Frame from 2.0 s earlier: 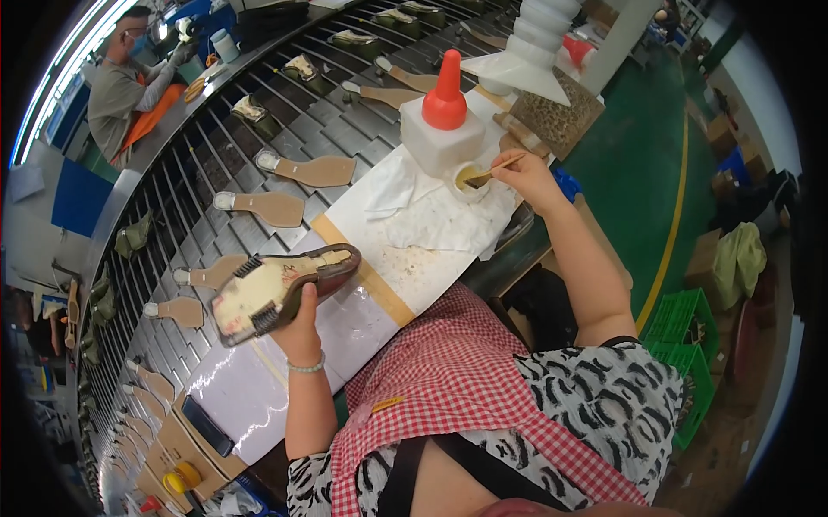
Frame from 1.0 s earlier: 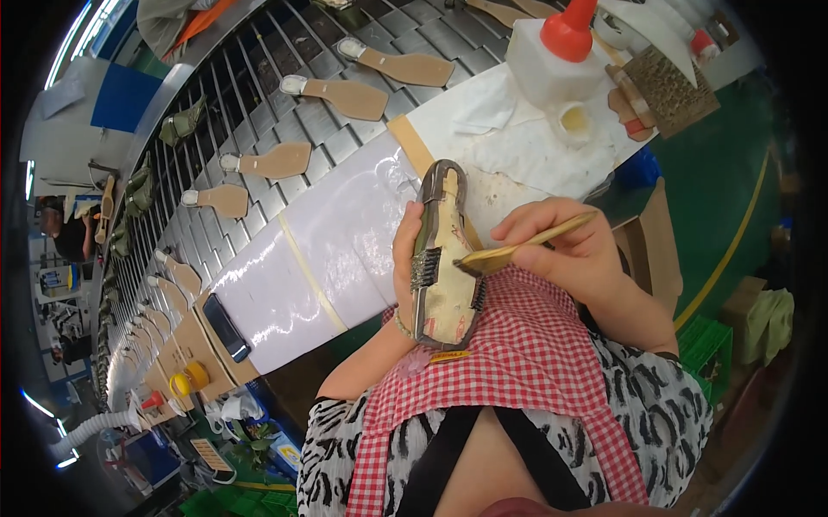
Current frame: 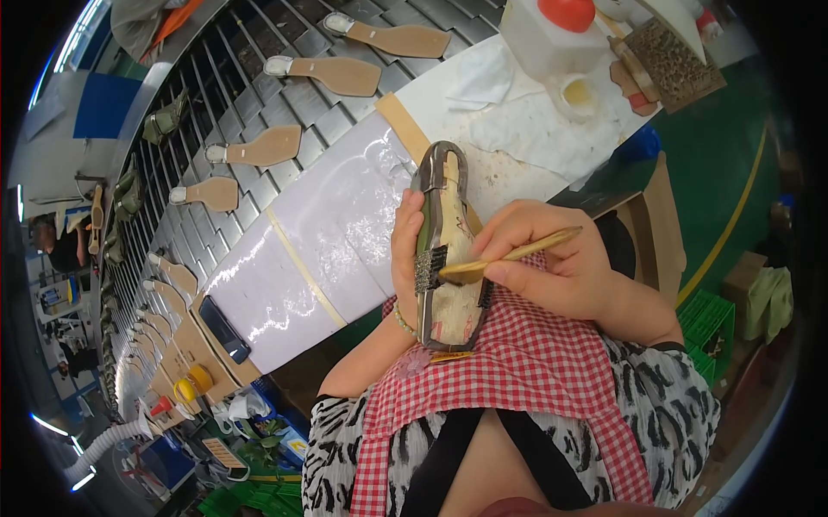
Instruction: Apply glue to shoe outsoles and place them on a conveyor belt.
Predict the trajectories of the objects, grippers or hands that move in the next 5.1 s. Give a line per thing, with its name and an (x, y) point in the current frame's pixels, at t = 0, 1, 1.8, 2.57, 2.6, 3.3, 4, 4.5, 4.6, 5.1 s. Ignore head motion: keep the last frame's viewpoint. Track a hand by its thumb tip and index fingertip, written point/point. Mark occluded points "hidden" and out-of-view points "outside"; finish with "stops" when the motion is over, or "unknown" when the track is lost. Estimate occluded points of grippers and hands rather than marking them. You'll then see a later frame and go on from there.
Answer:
wooden glue brush: (510, 256) (498, 192) (507, 227) (498, 251) (494, 253) (510, 249) (520, 228) (515, 232) (522, 219) (514, 186)
olive green shoe on a last: (448, 248) (431, 233) (443, 242) (446, 246) (446, 246) (448, 247) (451, 249) (451, 248) (450, 247) (376, 202)
left hand: (473, 257)/(412, 209) (435, 278)/(440, 209) (450, 290)/(461, 230) (449, 294)/(459, 231) unknown
right hand: (496, 281)/(494, 268) (495, 198)/(489, 183) (494, 234)/(493, 223) (483, 256)/(492, 231) (479, 258)/(488, 238) (496, 267)/(497, 253) (501, 248)/(497, 237) (499, 245)/(496, 232) (499, 239)/(496, 226) (497, 196)/(497, 181)

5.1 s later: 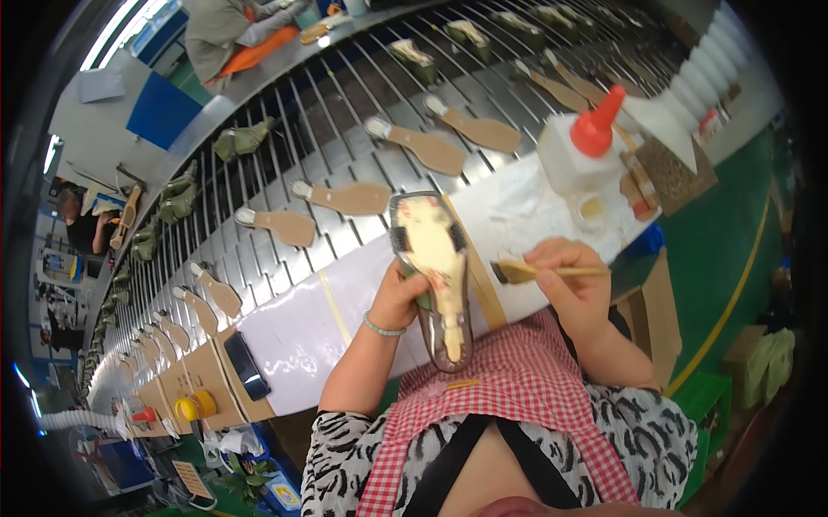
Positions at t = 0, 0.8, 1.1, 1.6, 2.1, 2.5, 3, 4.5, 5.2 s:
wooden glue brush: (549, 271) (515, 217) (512, 205) (508, 205) (533, 253) (556, 253) (554, 261) (579, 189) (588, 195)
olive green shoe on a last: (435, 275) (337, 85) (364, 85) stops
olive green shoe on a last: (242, 140) (242, 140) (242, 140) (242, 144) (320, 183) (369, 258) (379, 259) (374, 275) (398, 260)
left hand: (417, 276)/(433, 243) (335, 83)/(328, 76) (276, 113)/(288, 117) (246, 145)/(250, 148) (257, 200)/(270, 191) (323, 232)/(330, 231) (327, 250)/(326, 234) (357, 271)/(361, 260) (424, 275)/(393, 239)
right hand: (537, 277)/(539, 268) (508, 223)/(510, 215) (506, 208)/(508, 201) (500, 211)/(502, 203) (521, 257)/(521, 247) (545, 259)/(543, 250) (545, 265)/(544, 257) (579, 190)/(581, 184) (595, 189)/(590, 195)

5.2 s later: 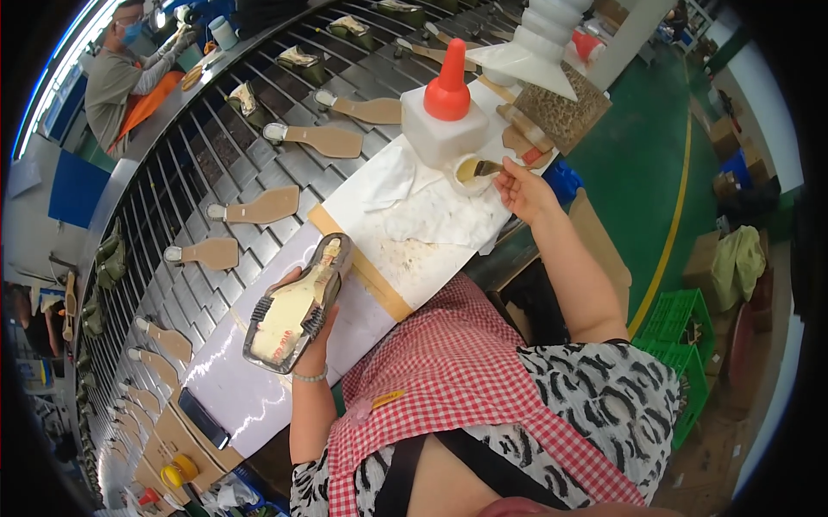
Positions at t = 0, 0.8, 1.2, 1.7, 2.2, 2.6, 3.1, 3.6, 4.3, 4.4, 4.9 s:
wooden glue brush: (498, 168) (418, 327) (410, 330) (410, 342) (419, 286) (382, 307) (388, 336) (392, 332) (399, 336) (401, 326) (401, 335)
olive green shoe on a last: (299, 304) (374, 327) (374, 331) (373, 335) (306, 323) (345, 332) (352, 338) (358, 341) (359, 342) stops
left hand: (337, 304)/(295, 275) (379, 327)/(351, 311) (377, 330)/(352, 315) (377, 332)/(348, 318) (284, 353)/(308, 287) (338, 369)/(359, 299) (346, 374)/(364, 300) (350, 378)/(370, 303) (355, 382)/(377, 309) (356, 384)/(376, 310) (356, 387)/(378, 317)
right hand: (504, 160)/(500, 168) (414, 338)/(406, 330) (404, 346)/(396, 341) (404, 360)/(397, 355) (417, 295)/(408, 283) (372, 319)/(366, 305) (381, 350)/(375, 341) (386, 348)/(380, 338) stops

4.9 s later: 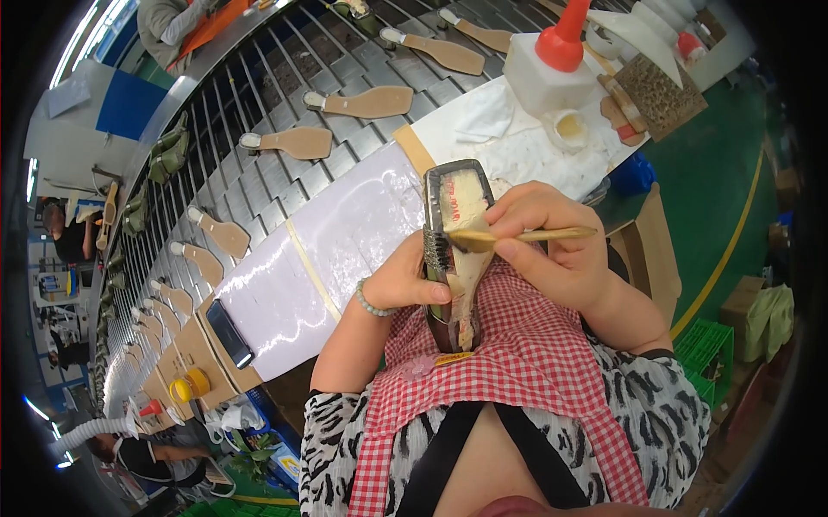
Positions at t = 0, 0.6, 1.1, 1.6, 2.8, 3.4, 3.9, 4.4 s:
wooden glue brush: (520, 238) (520, 194) (483, 164) (473, 152) (547, 135) (559, 136) (576, 137) (588, 135)
olive green shoe on a last: (455, 255) (369, 211) (277, 46) (292, 46) (299, 49) stops
olive green shoe on a last: hidden hidden hidden (210, 109) (272, 236) (314, 252) (334, 214) (375, 249)
left hand: (448, 293)/(474, 232) (341, 204)/(379, 172) (290, 44)/(277, 38) (295, 55)/(288, 54) (220, 188)/(236, 185) (316, 240)/(316, 227) (357, 213)/(326, 195) (421, 260)/(364, 207)
right hand: (502, 248)/(501, 237) (513, 204)/(511, 189) (481, 169)/(484, 161) (470, 156)/(472, 150) (545, 140)/(547, 133) (561, 138)/(564, 135) (576, 135)/(575, 134) (601, 136)/(593, 134)

